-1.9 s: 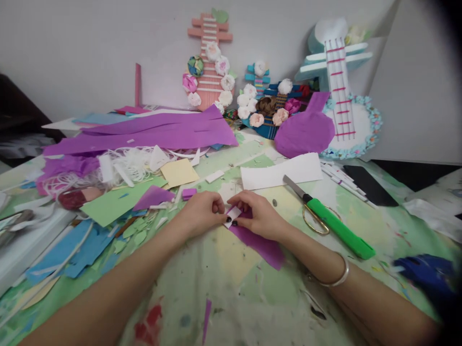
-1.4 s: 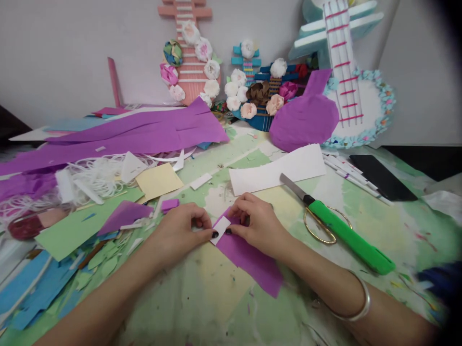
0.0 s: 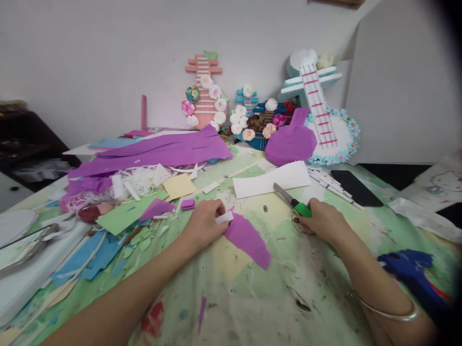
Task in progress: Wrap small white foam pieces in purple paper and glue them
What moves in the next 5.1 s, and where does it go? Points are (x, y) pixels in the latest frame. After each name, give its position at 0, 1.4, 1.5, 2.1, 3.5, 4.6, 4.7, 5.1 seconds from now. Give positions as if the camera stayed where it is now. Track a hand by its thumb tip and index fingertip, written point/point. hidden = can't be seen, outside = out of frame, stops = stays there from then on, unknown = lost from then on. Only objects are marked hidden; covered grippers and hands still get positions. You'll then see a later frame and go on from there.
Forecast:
small white foam piece: (224, 217) (219, 202) (226, 205) (235, 199) (246, 214) stops
green utility knife: (301, 208) (290, 224) (283, 227) (270, 227) (274, 232) (276, 231) stops
left hand: (224, 220)/(223, 219) (223, 200)/(219, 202) (231, 206)/(227, 207) (236, 205)/(245, 203) (247, 223)/(252, 218) (248, 225)/(253, 227) stops
right hand: (299, 215)/(308, 214) (279, 214)/(284, 226) (273, 219)/(279, 233) (259, 232)/(259, 224) (258, 235)/(274, 237) (260, 235)/(276, 239) stops

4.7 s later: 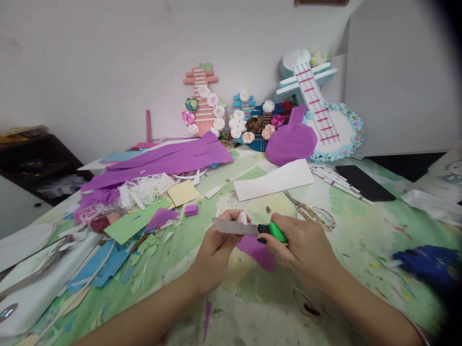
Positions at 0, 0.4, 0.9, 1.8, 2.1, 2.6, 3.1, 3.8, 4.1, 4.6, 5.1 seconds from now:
small white foam piece: (243, 218) (241, 218) (240, 218) (240, 218) (246, 223) (247, 224) (233, 223) (240, 228) (248, 234) (251, 231) (224, 227)
green utility knife: (274, 231) (276, 230) (279, 227) (282, 226) (279, 229) (279, 229) (291, 206) (276, 211) stops
left hand: (245, 226)/(251, 228) (244, 224)/(249, 226) (237, 226)/(242, 219) (239, 226)/(245, 221) (245, 232)/(248, 232) (244, 233)/(248, 237) (242, 225)/(243, 218) (249, 232)/(243, 226) (250, 246)/(247, 228) (216, 223)/(222, 227) (204, 218)/(211, 221)
right hand: (259, 236)/(278, 240) (260, 234)/(279, 239) (263, 231)/(282, 237) (266, 229)/(285, 236) (263, 232)/(283, 238) (262, 234)/(282, 240) (279, 205)/(293, 216) (267, 222)/(257, 212) (258, 236)/(251, 229) (261, 231)/(254, 228) (235, 221)/(225, 221)

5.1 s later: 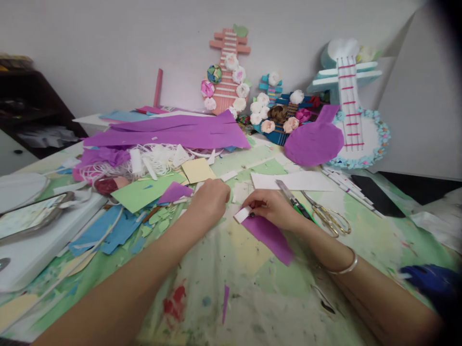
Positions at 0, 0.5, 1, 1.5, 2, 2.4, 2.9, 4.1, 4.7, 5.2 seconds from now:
small white foam piece: (242, 214) (242, 213) (243, 214) (244, 213) (245, 212) (246, 212) (248, 211) (307, 261) (309, 266) (313, 266)
small purple paper sheet: (269, 237) (269, 237) (269, 237) (269, 237) (269, 237) (269, 236) (292, 234) stops
blue hot glue gun: (435, 284) (435, 284) (435, 284) (435, 284) (435, 284) (435, 284) (435, 284) (383, 335) (349, 324) (369, 331)
left hand: (221, 201)/(228, 205) (232, 210)/(239, 213) (232, 213)/(239, 214) (233, 213)/(242, 213) (234, 214)/(242, 215) (236, 213)/(243, 215) (245, 217)/(243, 215) (305, 275)/(307, 252) (307, 282)/(312, 265) (308, 280)/(312, 263)
right hand: (254, 210)/(244, 208) (255, 209)/(242, 209) (255, 209)/(241, 209) (257, 210)/(243, 209) (270, 199)/(259, 198) (263, 224)/(269, 218) (356, 253)/(357, 252) outside outside outside

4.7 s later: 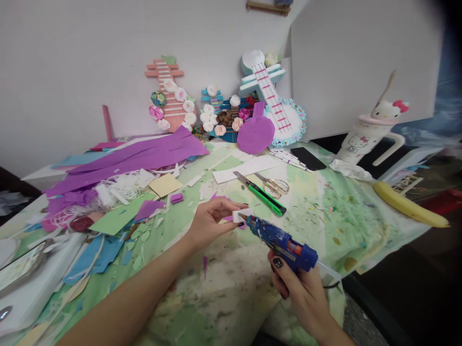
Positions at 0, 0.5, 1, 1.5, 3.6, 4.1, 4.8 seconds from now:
blue hot glue gun: (282, 242) (292, 241) (289, 242) (285, 244) (274, 250) (276, 252) (281, 251)
right hand: (275, 257)/(270, 262) (284, 252)/(284, 272) unknown

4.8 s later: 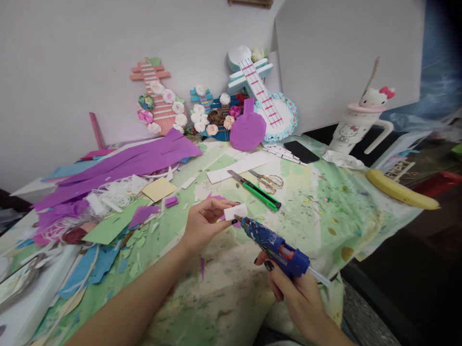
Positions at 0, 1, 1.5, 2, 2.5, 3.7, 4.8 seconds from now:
blue hot glue gun: (275, 246) (276, 248) (270, 251) (270, 254) (281, 250) (345, 200) hidden
left hand: (236, 222)/(230, 212) (237, 221)/(228, 213) (237, 222)/(229, 214) (236, 222)/(229, 212) (235, 220)/(226, 211) (241, 216)/(233, 209) (244, 225)/(221, 207)
right hand: (267, 262)/(265, 272) (268, 264)/(262, 257) (261, 268)/(260, 267) (260, 270)/(262, 279) (268, 264)/(269, 272) (300, 216)/(297, 207) (204, 187)/(203, 182)

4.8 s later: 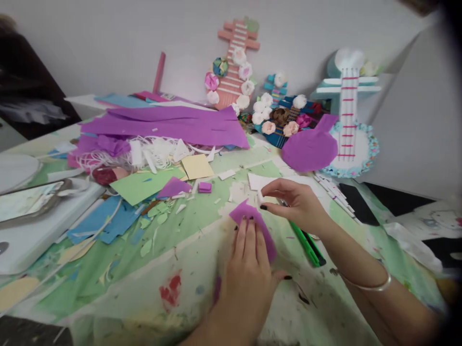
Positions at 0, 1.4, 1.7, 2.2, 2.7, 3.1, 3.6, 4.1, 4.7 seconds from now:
left hand: (281, 268)/(263, 231) (277, 262)/(261, 235) (276, 263)/(259, 237) (278, 266)/(257, 236) (277, 265)/(257, 237) (270, 256)/(257, 239) (257, 251)/(256, 238) (258, 251)/(257, 239) (263, 251)/(258, 240)
right hand: (264, 205)/(263, 197) (243, 211)/(232, 212) (242, 210)/(232, 212) (242, 209)/(235, 214) (241, 208)/(234, 215) (249, 203)/(238, 198) (245, 210)/(237, 207) (245, 208)/(238, 210) (244, 208)/(237, 212)

